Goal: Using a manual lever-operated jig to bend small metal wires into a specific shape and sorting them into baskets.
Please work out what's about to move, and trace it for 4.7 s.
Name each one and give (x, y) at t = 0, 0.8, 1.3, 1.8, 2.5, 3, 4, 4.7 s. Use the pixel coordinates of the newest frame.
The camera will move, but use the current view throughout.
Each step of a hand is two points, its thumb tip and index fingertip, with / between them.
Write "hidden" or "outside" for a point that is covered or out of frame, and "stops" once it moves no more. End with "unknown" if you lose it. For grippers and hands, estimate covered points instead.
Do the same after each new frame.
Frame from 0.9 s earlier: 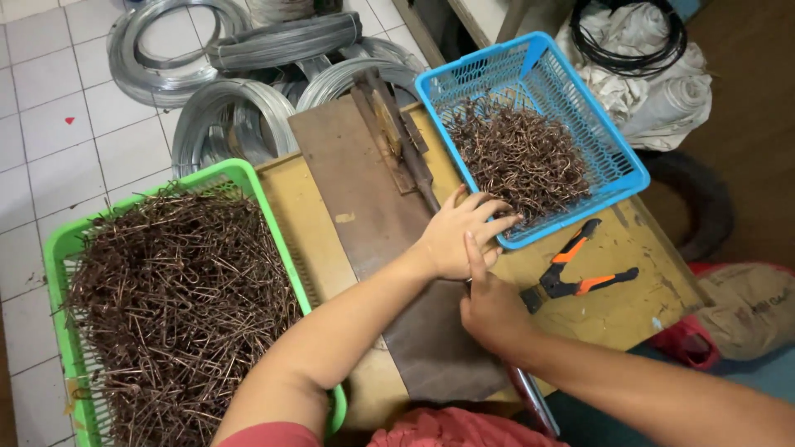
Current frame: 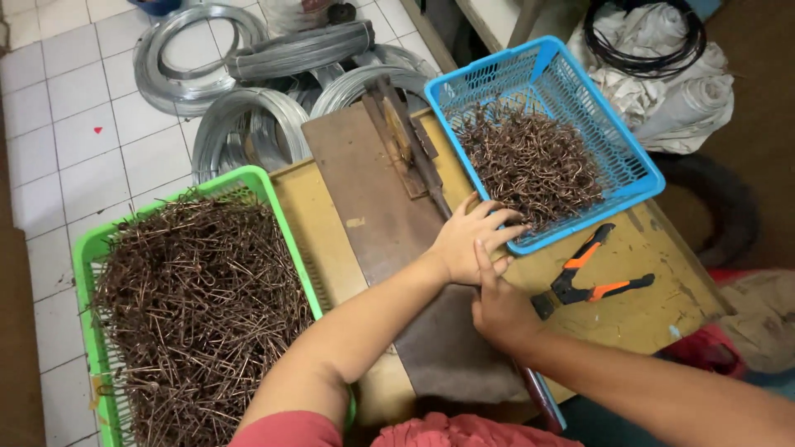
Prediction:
metal jig lever with chrome handle: (477, 273) (478, 271) (476, 269) (475, 270) (475, 269) (493, 232) (476, 273) (472, 277)
small bent copper wire: hidden (369, 177) (397, 166) (394, 163) (387, 154) (394, 157) (419, 197) (419, 223)
left hand: (509, 261)/(522, 231) (387, 182)/(361, 170) (412, 176)/(390, 161) (402, 173)/(386, 157) (383, 156)/(382, 153) (385, 160)/(385, 155) (400, 174)/(413, 177) (433, 198)/(432, 181)
right hand: (483, 297)/(482, 273) (475, 297)/(491, 237) (467, 294)/(473, 261) (469, 295)/(482, 248) (473, 296)/(489, 250) (497, 250)/(513, 187) (475, 307)/(493, 247) (468, 308)/(477, 257)

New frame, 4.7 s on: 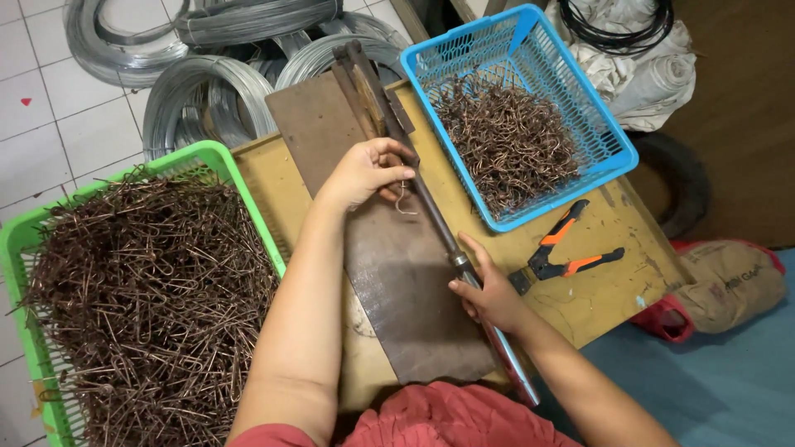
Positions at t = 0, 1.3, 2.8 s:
left hand: (416, 174)/(414, 156) (487, 167)/(475, 111) (253, 330)/(244, 296)

